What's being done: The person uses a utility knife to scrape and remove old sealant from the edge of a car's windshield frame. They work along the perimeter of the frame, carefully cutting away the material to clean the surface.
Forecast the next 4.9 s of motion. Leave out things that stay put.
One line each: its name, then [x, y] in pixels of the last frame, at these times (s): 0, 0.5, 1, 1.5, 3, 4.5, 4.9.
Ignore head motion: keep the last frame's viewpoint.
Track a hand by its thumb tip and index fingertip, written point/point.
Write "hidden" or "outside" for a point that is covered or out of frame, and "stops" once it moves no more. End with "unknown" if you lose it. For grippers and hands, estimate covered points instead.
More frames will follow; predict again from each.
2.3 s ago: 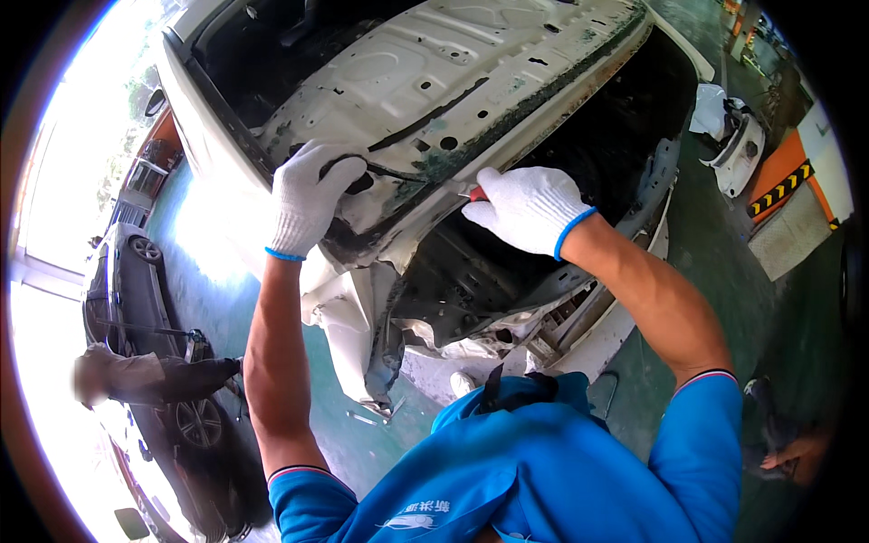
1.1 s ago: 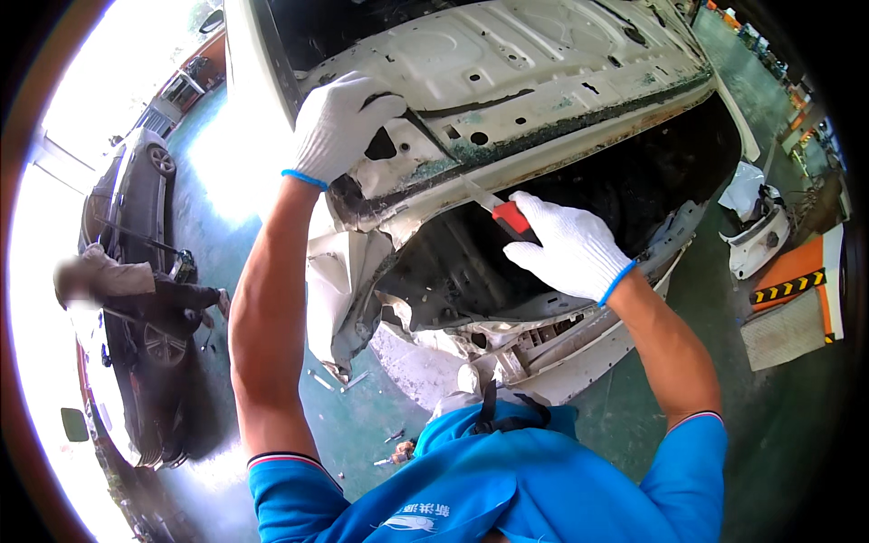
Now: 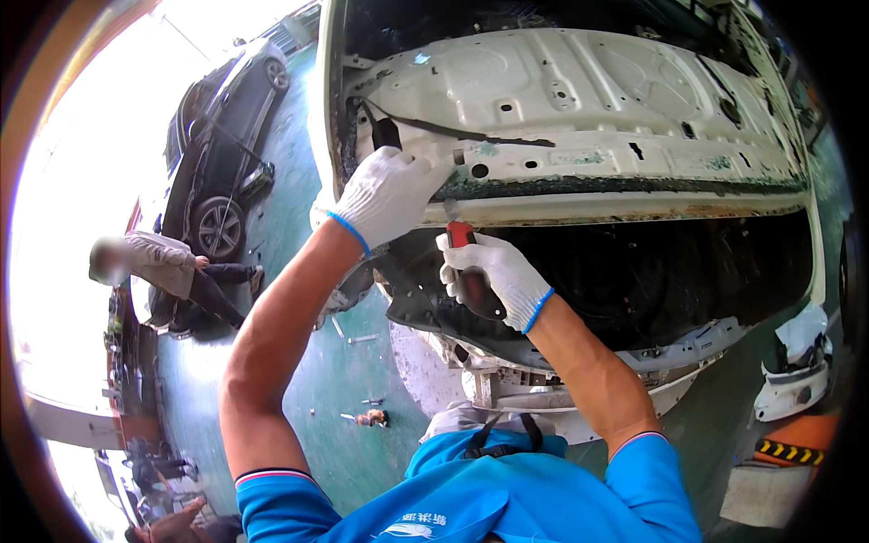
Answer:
red and black utility knife: [466, 255] [467, 258] [476, 256] [501, 254] [557, 305] [515, 275] [514, 277]
left hand: [419, 195]/[445, 163] [435, 195]/[444, 176] [410, 183]/[421, 174] [404, 191]/[412, 183] [451, 204]/[473, 176] [473, 178]/[476, 172] [464, 176]/[469, 171]
right hand: [448, 252]/[442, 251] [463, 232]/[435, 234] [456, 240]/[443, 247] [484, 242]/[468, 249] [544, 297]/[525, 293] [498, 239]/[487, 242] [487, 227]/[468, 241]

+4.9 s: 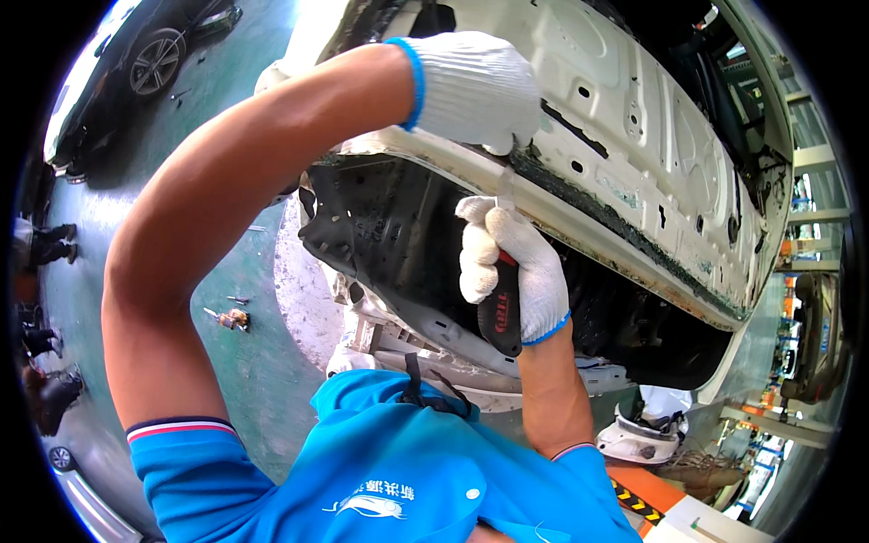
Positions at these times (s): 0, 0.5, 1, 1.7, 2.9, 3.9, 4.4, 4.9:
red and black utility knife: [502, 282] [527, 272] [566, 303] [510, 295] [530, 274] [553, 303] [533, 302] [531, 282]
left hand: [497, 129]/[503, 125] [455, 122]/[496, 126] [465, 125]/[494, 128] [498, 119]/[509, 121] [481, 128]/[499, 120] [513, 156]/[540, 149] [531, 141]/[532, 140] [505, 134]/[526, 135]
right hand: [501, 208]/[463, 208] [511, 229]/[489, 231] [564, 266]/[539, 264] [490, 268]/[474, 266] [521, 231]/[494, 229] [560, 251]/[531, 246] [532, 261]/[502, 258] [533, 225]/[504, 222]

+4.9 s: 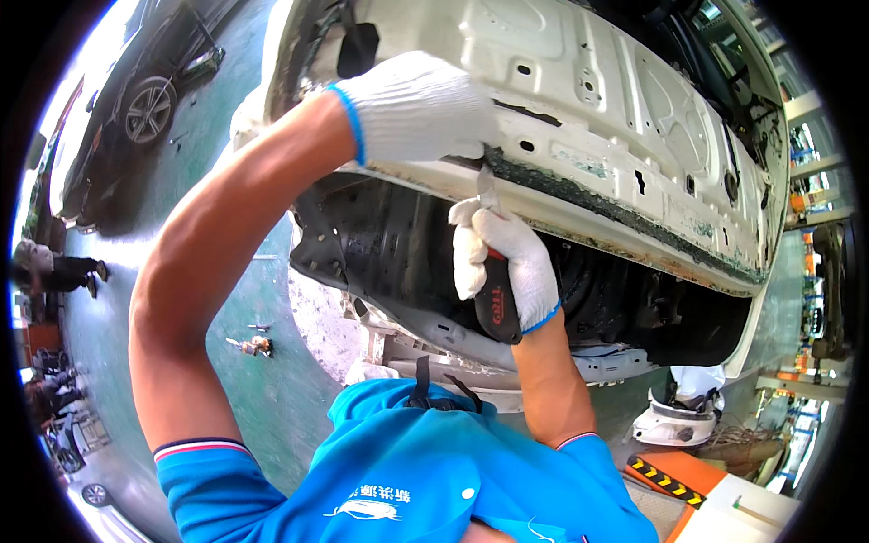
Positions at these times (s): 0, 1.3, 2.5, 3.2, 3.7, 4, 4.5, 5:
red and black utility knife: [494, 271] [521, 276] [513, 270] [535, 286] [586, 332] [542, 357] [515, 362] [505, 358]
left hand: [453, 131]/[475, 128] [462, 144]/[514, 132] [464, 162]/[509, 146] [470, 161]/[507, 146] [480, 154]/[502, 140] [476, 154]/[510, 142] [475, 161]/[499, 134] [514, 221]/[548, 190]
right hand: [486, 215]/[460, 216] [510, 229]/[482, 231] [498, 212]/[481, 223] [522, 247]/[499, 247] [579, 310]/[559, 308] [525, 361]/[521, 349] [500, 368]/[500, 354] [489, 367]/[492, 354]

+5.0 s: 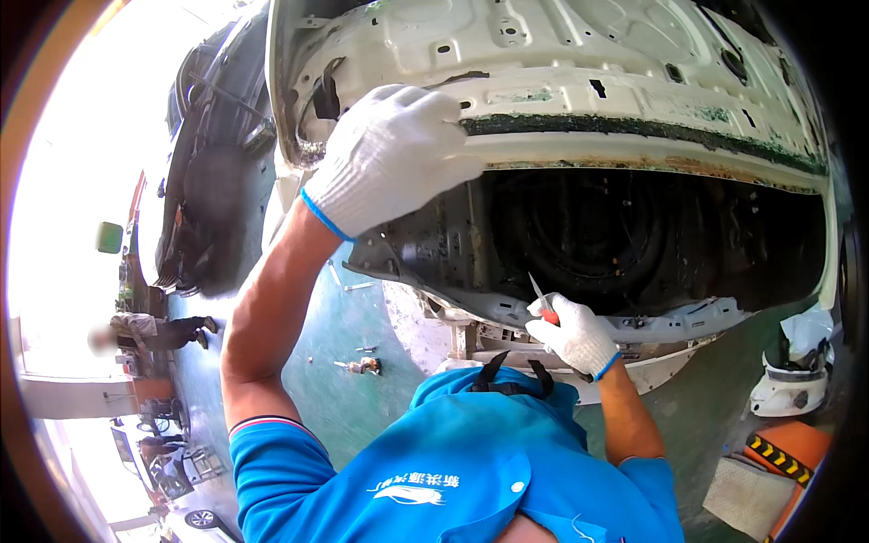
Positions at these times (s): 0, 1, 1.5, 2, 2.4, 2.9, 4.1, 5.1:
red and black utility knife: [550, 316] [573, 329] [571, 337] [572, 339] [573, 339] [578, 340] [572, 348] [570, 360]
left hand: [455, 166]/[472, 129] [524, 327]/[533, 306] [524, 441]/[544, 435] [506, 460]/[525, 457] [519, 465]/[537, 462] [534, 463]/[552, 458] [535, 467]/[555, 461] [485, 351]/[489, 345]
right hand: [530, 326]/[539, 316] [558, 337]/[567, 332] [557, 343]/[564, 341] [555, 344]/[563, 344] [558, 344]/[566, 347] [562, 346]/[569, 345] [555, 352]/[565, 352] [558, 365]/[567, 369]

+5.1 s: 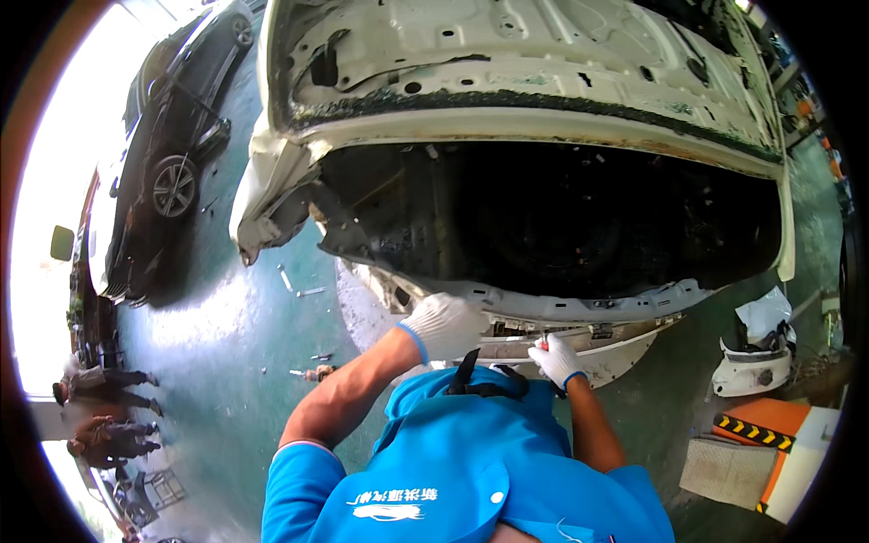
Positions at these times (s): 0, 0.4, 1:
red and black utility knife: [545, 345] [539, 333] [510, 314]
left hand: [468, 335]/[470, 329] [490, 350]/[490, 332] [503, 314]/[508, 318]
right hand: [533, 351]/[541, 354] [530, 348]/[538, 335] [498, 336]/[518, 286]

